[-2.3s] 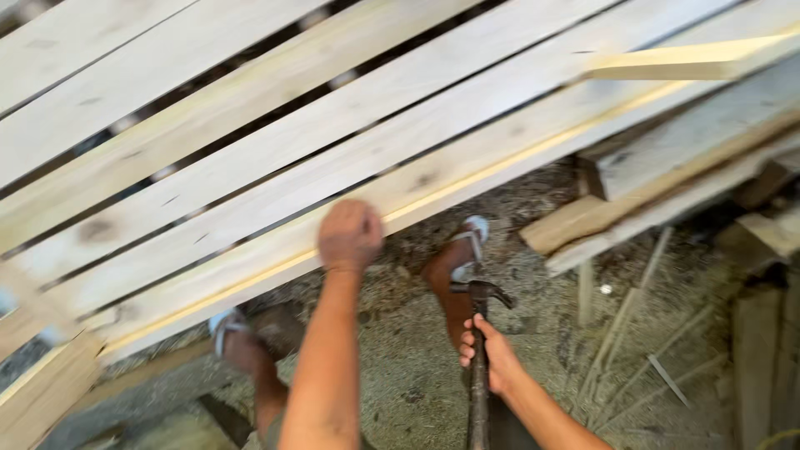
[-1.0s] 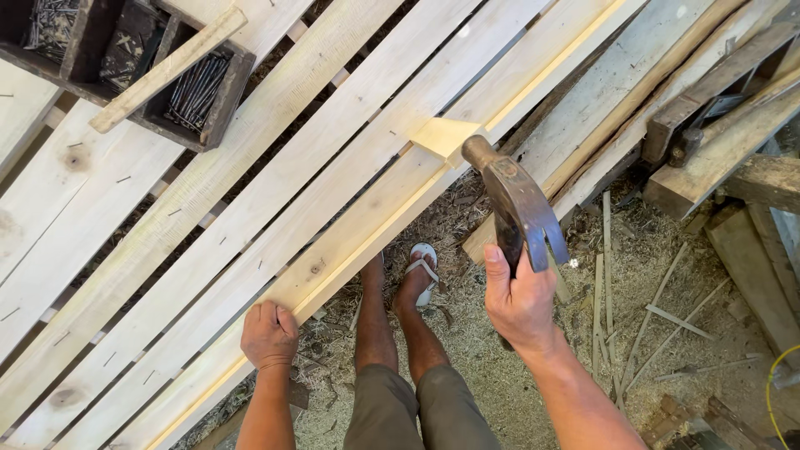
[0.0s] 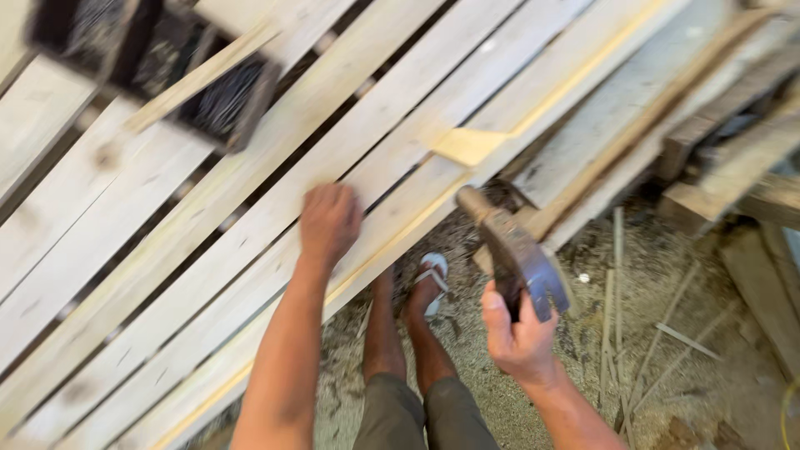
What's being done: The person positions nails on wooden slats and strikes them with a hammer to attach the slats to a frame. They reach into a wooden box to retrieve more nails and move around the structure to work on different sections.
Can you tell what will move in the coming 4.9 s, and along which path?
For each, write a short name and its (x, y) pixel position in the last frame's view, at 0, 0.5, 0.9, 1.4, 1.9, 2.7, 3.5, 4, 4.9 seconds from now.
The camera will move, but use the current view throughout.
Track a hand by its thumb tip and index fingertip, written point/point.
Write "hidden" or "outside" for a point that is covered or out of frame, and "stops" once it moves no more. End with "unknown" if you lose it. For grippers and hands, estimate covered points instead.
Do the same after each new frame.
claw hammer with black handle: (512, 275) (483, 210) (475, 189) (456, 167) (474, 205) (483, 194) (502, 372) (510, 366) (445, 173)
pale tapered wooden wedge: (468, 145) (468, 145) (468, 145) (468, 145) (468, 145) (468, 145) (468, 145) (504, 130) (229, 230)
left hand: (354, 206)/(348, 201) (376, 196)/(370, 160) (375, 192)/(371, 158) (376, 191)/(371, 157) (374, 193)/(371, 159) (377, 191)/(372, 157) (445, 197)/(428, 156) (509, 169)/(491, 149) (332, 203)/(290, 200)
right hand: (488, 292)/(488, 284) (466, 232)/(472, 220) (456, 203)/(461, 194) (449, 199)/(452, 196) (459, 223)/(463, 215) (456, 205)/(460, 198) (492, 378)/(499, 379) (498, 375)/(502, 374) (429, 183)/(433, 183)

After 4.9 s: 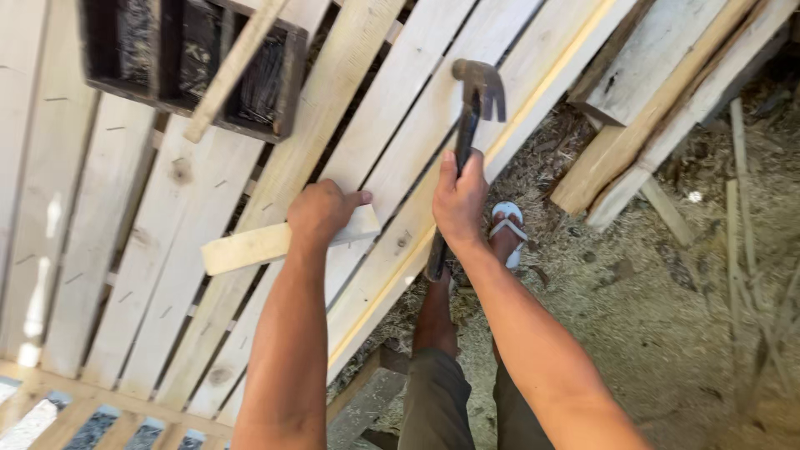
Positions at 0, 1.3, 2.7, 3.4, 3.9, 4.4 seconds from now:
claw hammer with black handle: (465, 144) (468, 148) (624, 357) (618, 250) (799, 33) outside
pale tapered wooden wedge: (290, 240) (299, 224) (406, 354) (614, 316) (482, 110) (451, 100)
left hand: (371, 198)/(336, 204) (366, 198)/(336, 204) (431, 294)/(424, 310) (695, 268)/(688, 256) (548, 38)/(522, 49) (530, 28)/(499, 26)
right hand: (451, 157)/(457, 156) (439, 157)/(451, 156) (607, 350)/(616, 365) (626, 277)/(638, 267) (766, 64)/(750, 84) outside/(700, 26)

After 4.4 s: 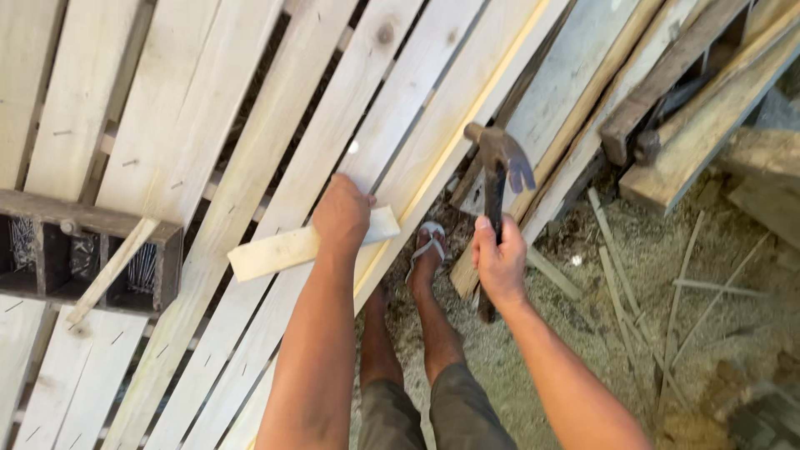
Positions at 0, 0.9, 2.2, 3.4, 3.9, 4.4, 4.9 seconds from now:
claw hammer with black handle: (494, 200) (544, 402) (533, 354) (469, 411) outside outside outside
pale tapered wooden wedge: (312, 244) outside outside outside outside outside outside
left hand: (374, 191)/(349, 186) (415, 385)/(388, 405) (364, 441)/(360, 428) outside outside outside outside
right hand: (483, 216)/(482, 229) (525, 388)/(536, 404) (520, 353)/(529, 359) (457, 415)/(472, 419) outside outside outside

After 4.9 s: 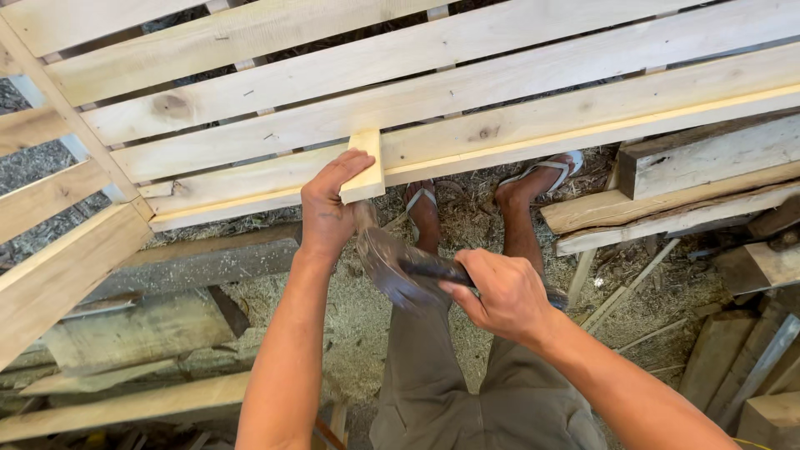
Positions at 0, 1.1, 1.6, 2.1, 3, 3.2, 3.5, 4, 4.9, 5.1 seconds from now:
claw hammer with black handle: (431, 266) (537, 306) (534, 300) (513, 293) (517, 186) (522, 195) (544, 201) (548, 220) (487, 165) (520, 163)
pale tapered wooden wedge: (362, 165) (374, 186) stops
left hand: (369, 185)/(373, 150) (351, 173)/(322, 136) (353, 183)/(309, 130) (346, 220)/(340, 163) (367, 214)/(327, 156) stops
right hand: (443, 276)/(457, 253) (529, 327)/(541, 327) (526, 321)/(536, 321) (510, 304)/(517, 307) (497, 220)/(506, 210) (492, 212)/(503, 207) (499, 230)/(510, 221) (497, 221)/(513, 208) (480, 194)/(494, 194) (489, 187)/(503, 185)

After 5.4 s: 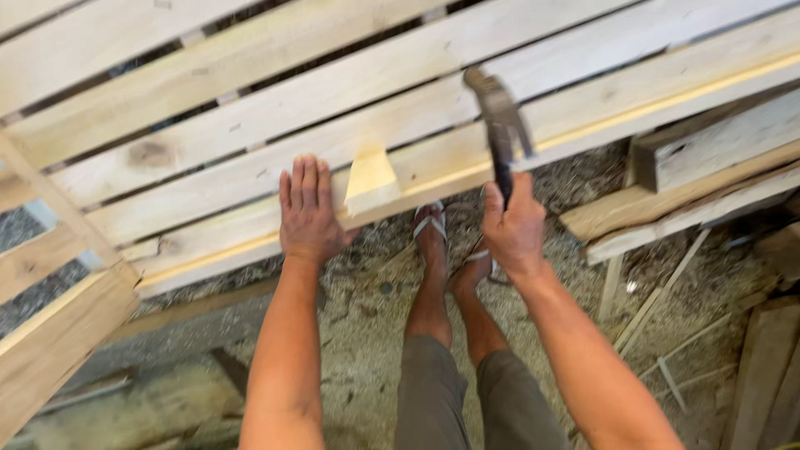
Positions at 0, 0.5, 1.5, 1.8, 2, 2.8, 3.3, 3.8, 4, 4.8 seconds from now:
claw hammer with black handle: (502, 156) (532, 225) (444, 297) (338, 256) (290, 223) (296, 336) (343, 242) (295, 195) (325, 215) (305, 183)
pale tapered wooden wedge: (371, 179) (371, 179) (161, 262) (165, 210) (161, 203) (172, 172) (200, 147) (196, 164) (190, 150) (200, 166)
left hand: (359, 221)/(320, 158) (362, 220)/(316, 158) (158, 256)/(176, 259) (156, 212)/(170, 213) (141, 193)/(157, 194) (163, 160)/(174, 169) (171, 151)/(184, 159) (174, 155)/(192, 167) (172, 153)/(192, 163) (172, 155)/(193, 160)
right hand: (486, 181)/(500, 178) (510, 247)/(520, 255) (437, 324)/(445, 320) (338, 289)/(341, 265) (293, 250)/(304, 237) (302, 365)/(316, 344) (333, 271)/(344, 261) (300, 221)/(317, 213) (304, 268)/(314, 257) (310, 218)/(329, 207)

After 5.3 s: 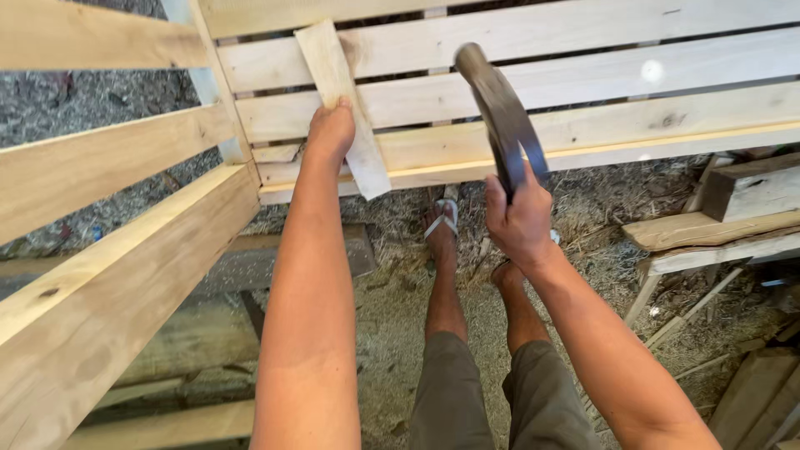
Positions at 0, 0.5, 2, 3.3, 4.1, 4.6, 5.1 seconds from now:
claw hammer with black handle: (506, 150) (468, 177) outside outside outside outside outside
pale tapered wooden wedge: (342, 109) (340, 142) outside stops
left hand: (345, 106)/(342, 117) (340, 101)/(340, 117) outside outside outside outside outside
right hand: (490, 180)/(498, 175) (475, 198)/(484, 200) outside outside outside outside outside

